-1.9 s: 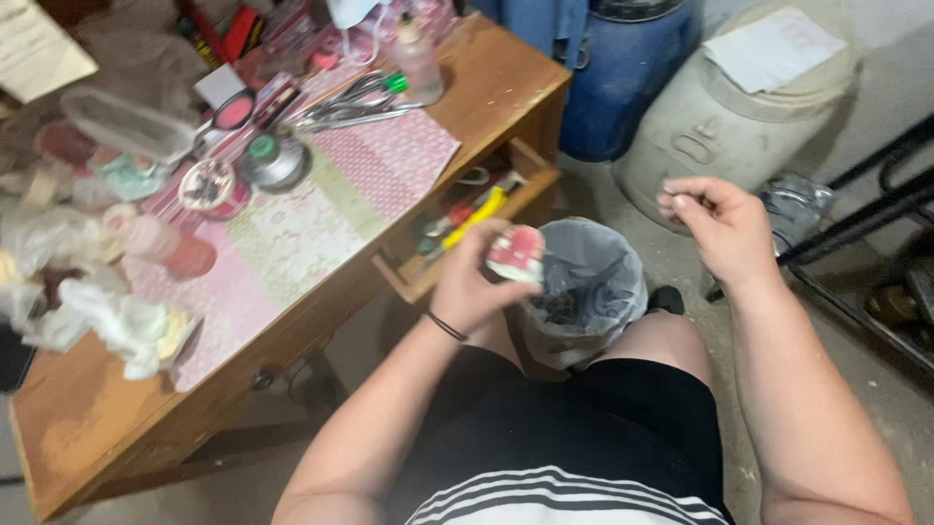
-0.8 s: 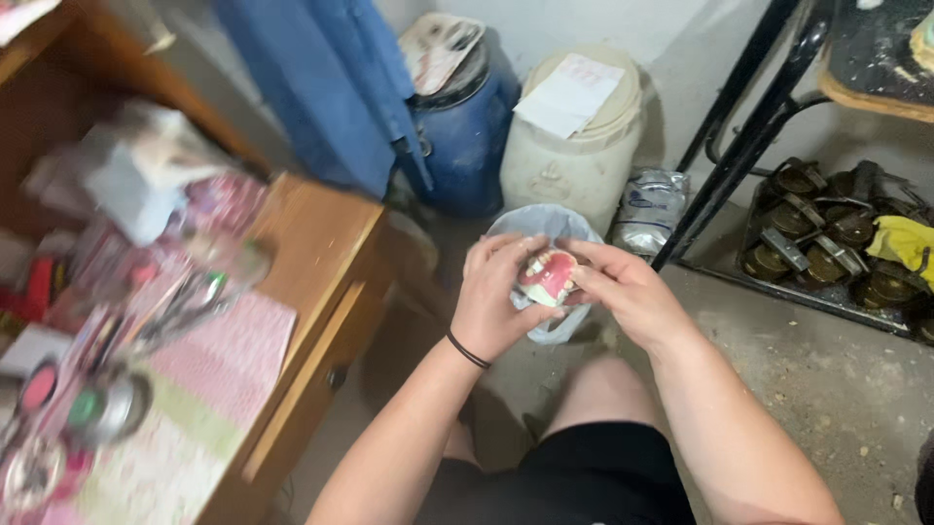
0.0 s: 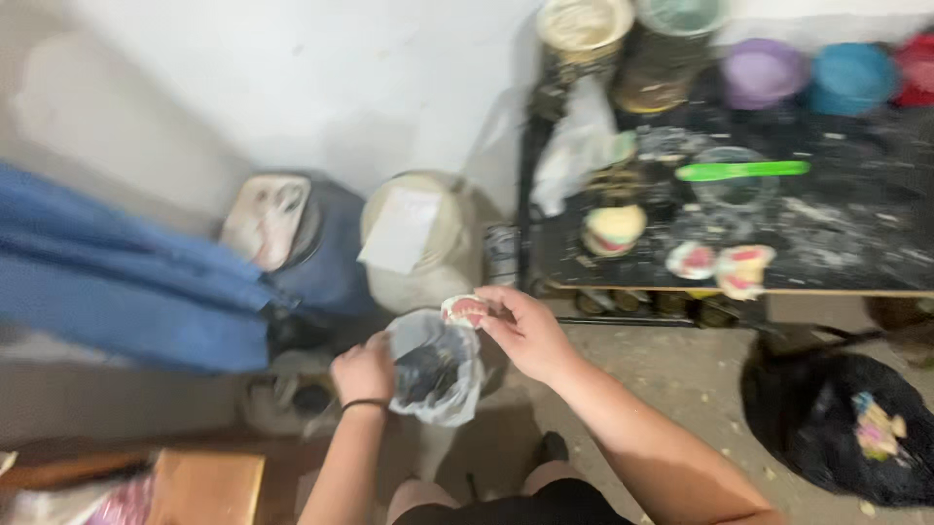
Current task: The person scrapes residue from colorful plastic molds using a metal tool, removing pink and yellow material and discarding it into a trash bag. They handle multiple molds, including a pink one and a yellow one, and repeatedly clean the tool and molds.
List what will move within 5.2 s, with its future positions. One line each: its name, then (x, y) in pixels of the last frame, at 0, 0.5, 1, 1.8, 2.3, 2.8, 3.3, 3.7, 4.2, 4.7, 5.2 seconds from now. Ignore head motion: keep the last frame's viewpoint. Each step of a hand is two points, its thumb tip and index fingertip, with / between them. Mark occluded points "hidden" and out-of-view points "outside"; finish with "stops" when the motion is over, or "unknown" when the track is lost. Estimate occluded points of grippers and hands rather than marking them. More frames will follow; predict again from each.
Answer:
pale dental model with pink wax and teeth: (464, 311) (704, 283) (829, 239) (817, 90) (849, 76) stops
yellow dental model with red wax rim: (743, 270) (743, 270) (743, 270) (743, 270) (743, 270) (737, 270) (854, 168) (756, 74) stops
white dental model with pink wax plate: (690, 260) (690, 260) (690, 260) (690, 260) (690, 260) (690, 260) (690, 260) (710, 251) (720, 234) (802, 163) outside
left hand: (383, 350)/(386, 335) (477, 282)/(460, 254) (548, 238)/(549, 215) (722, 230)/(716, 209) (706, 259)/(705, 238) (679, 296)/(700, 242) (666, 290)/(694, 242) (698, 274)/(718, 224) (714, 265)/(724, 208) (793, 193)/(810, 137) (783, 222)/(810, 158)
right hand: (489, 317)/(481, 290) (716, 296)/(709, 279) (828, 252)/(835, 246) (822, 85)/(830, 77) (848, 203)/(853, 193) (747, 267)/(741, 249) (878, 165)/(884, 156) (774, 61)/(770, 47) (800, 66)/(783, 51) (784, 190)/(777, 175) (915, 129)/outside

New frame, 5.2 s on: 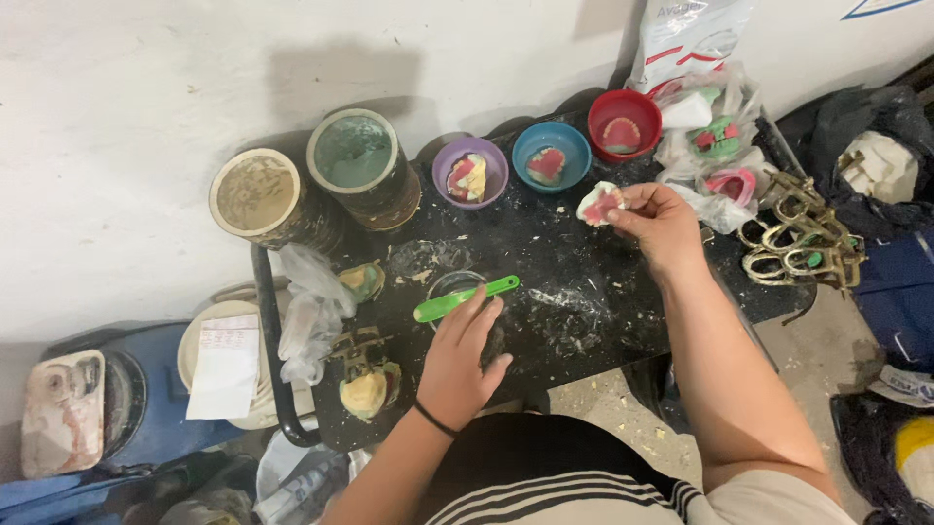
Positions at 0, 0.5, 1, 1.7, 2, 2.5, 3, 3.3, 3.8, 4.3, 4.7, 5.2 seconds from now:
white dental model with pink wax plate: (600, 204) (620, 122) (617, 134) stops
green plastic spatula: (466, 298) (466, 298) (466, 298) (449, 303) (462, 281) (438, 273) (396, 247) (405, 252) stops
clear mixing cup: (457, 292) (457, 292) (457, 292) (458, 307) (461, 305) (447, 289) (396, 261) stops
metal hammer: (721, 295) (721, 295) (721, 295) (721, 295) (721, 295) (721, 295) (721, 295) (721, 295) (704, 280) (678, 236) (690, 249) (690, 249)
left hand: (504, 353)/(499, 300) (504, 374)/(496, 327) (495, 374)/(488, 338) (472, 400)/(468, 374) (405, 438)/(402, 419) (375, 469)/(377, 453) (373, 466)/(381, 452) (386, 449)/(392, 433) (436, 425)/(441, 410) (449, 428)/(452, 411) (438, 392)/(444, 419) (527, 466)/(546, 399)
right hand: (605, 213)/(623, 198) (627, 119)/(635, 113) (678, 100)/(671, 99) (478, 301)/(478, 285) (488, 294)/(501, 289) (460, 283)/(467, 276) (413, 252)/(419, 235) (625, 286)/(619, 272) (721, 320)/(728, 294) (701, 277)/(694, 248) (622, 305)/(616, 334) (527, 369)/(531, 383)

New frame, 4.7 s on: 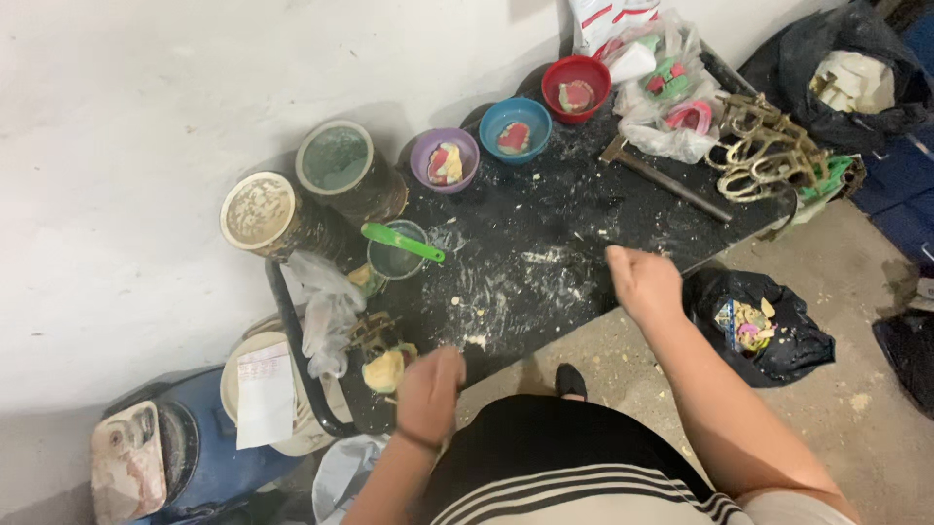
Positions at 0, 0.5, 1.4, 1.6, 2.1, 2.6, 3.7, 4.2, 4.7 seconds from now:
metal knife with dark handle: hidden hidden hidden hidden hidden hidden hidden outside (546, 463)
left hand: (451, 356)/(462, 381) (530, 384)/(540, 328) (474, 367)/(504, 320) (467, 395)/(471, 376) outside outside outside outside (516, 461)/(524, 451)
right hand: (608, 247)/(612, 278) (536, 330)/(544, 344) (520, 314)/(529, 315) (499, 335)/(485, 319) (422, 497)/(413, 484) outside outside outside (583, 463)/(565, 455)

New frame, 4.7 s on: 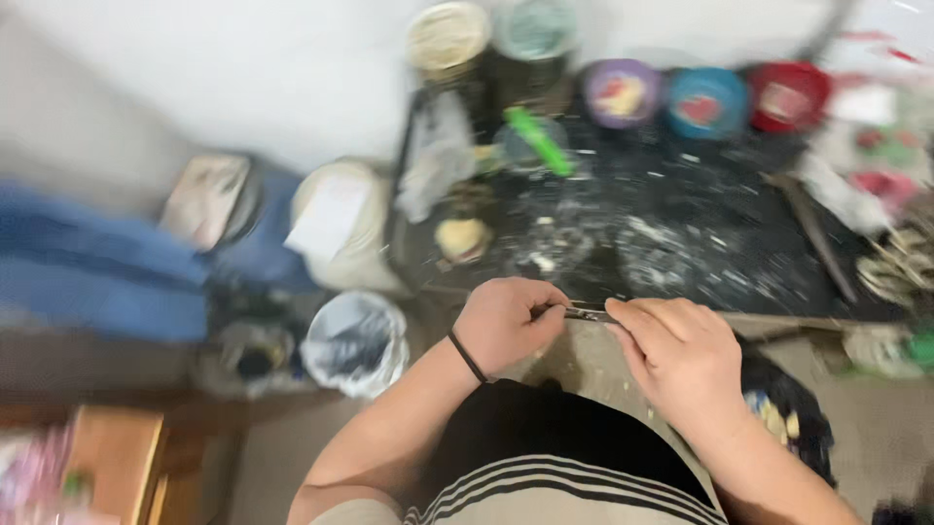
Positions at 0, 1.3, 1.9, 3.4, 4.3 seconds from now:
metal knife with dark handle: (587, 314) outside outside outside outside
left hand: (561, 302)/(567, 303) (914, 446)/(923, 450) outside outside outside
right hand: (620, 323)/(610, 308) outside outside outside outside

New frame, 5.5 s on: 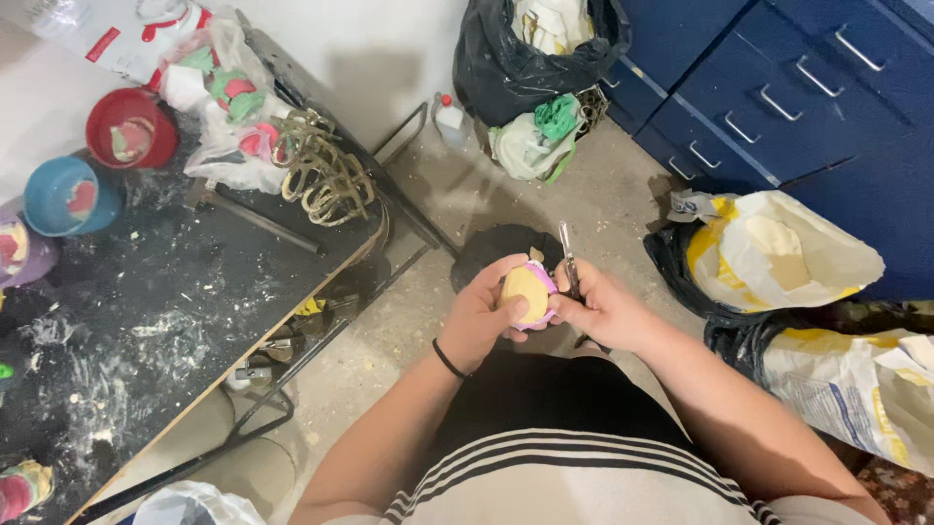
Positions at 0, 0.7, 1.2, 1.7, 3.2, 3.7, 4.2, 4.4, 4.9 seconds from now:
metal knife with dark handle: (569, 264) (562, 261) (569, 270) (568, 280) (571, 275) (581, 270) (570, 266) (566, 271) (599, 257)
pink dental impression in metal tray: (541, 286) (538, 293) (541, 297) (540, 298) (538, 285) (523, 263) (533, 278) (529, 281) (538, 277)
yellow plaster dental cast: (522, 293) (523, 302) (524, 307) (526, 311) (539, 301) (532, 279) (540, 290) stops
left hand: (531, 302)/(525, 258) (529, 311)/(516, 271) (533, 318)/(528, 273) (535, 322)/(524, 279) (547, 301)/(533, 270) (528, 285)/(505, 260) (544, 297)/(531, 251) (541, 300)/(529, 253) (540, 301)/(524, 256)
right hand: (552, 301)/(563, 289) (555, 295)/(555, 289) (549, 316)/(571, 298) (554, 300)/(562, 295) (559, 278)/(562, 270) (566, 269)/(565, 274) (544, 283)/(551, 261) (552, 274)/(550, 266) (576, 260)/(575, 262)

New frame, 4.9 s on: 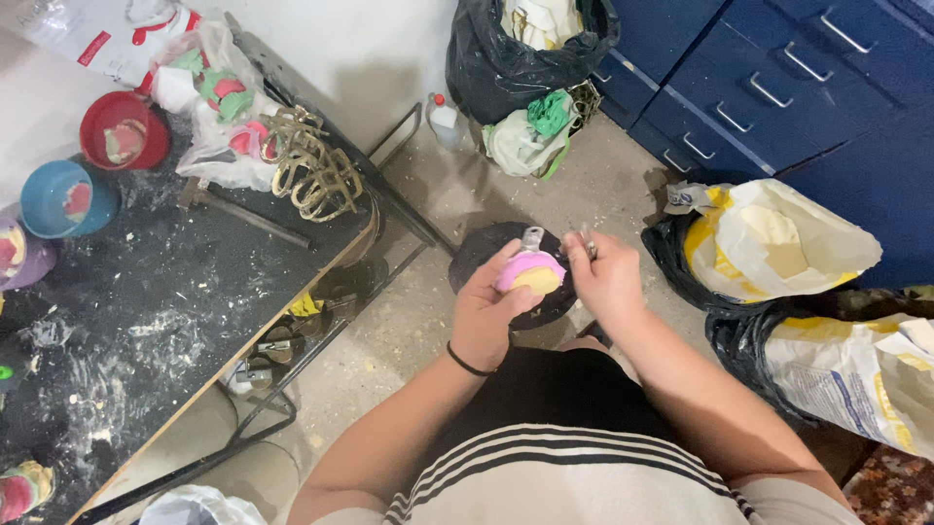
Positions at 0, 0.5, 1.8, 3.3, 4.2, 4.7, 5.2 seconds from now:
metal knife with dark handle: (588, 244) (567, 269) (585, 269) (642, 210) (580, 256) (577, 267) (592, 235)
pink dental impression in metal tray: (528, 265) (519, 263) (530, 272) (589, 264) (566, 308) (563, 312) (566, 275)
yellow plaster dental cast: (536, 280) (526, 279) (522, 282) (512, 274) (523, 260) (524, 262) (339, 262)
left hand: (531, 290)/(514, 246) (530, 286)/(515, 242) (545, 286)/(529, 257) (527, 284)/(526, 255) (529, 288)/(513, 219) (521, 268)/(520, 231) (337, 270)/(319, 249)
right hand: (565, 247)/(565, 250) (541, 266)/(538, 260) (554, 248)/(537, 255) (601, 217)/(587, 219) (558, 264)/(558, 284) (548, 278)/(553, 285) (565, 237)/(572, 251)

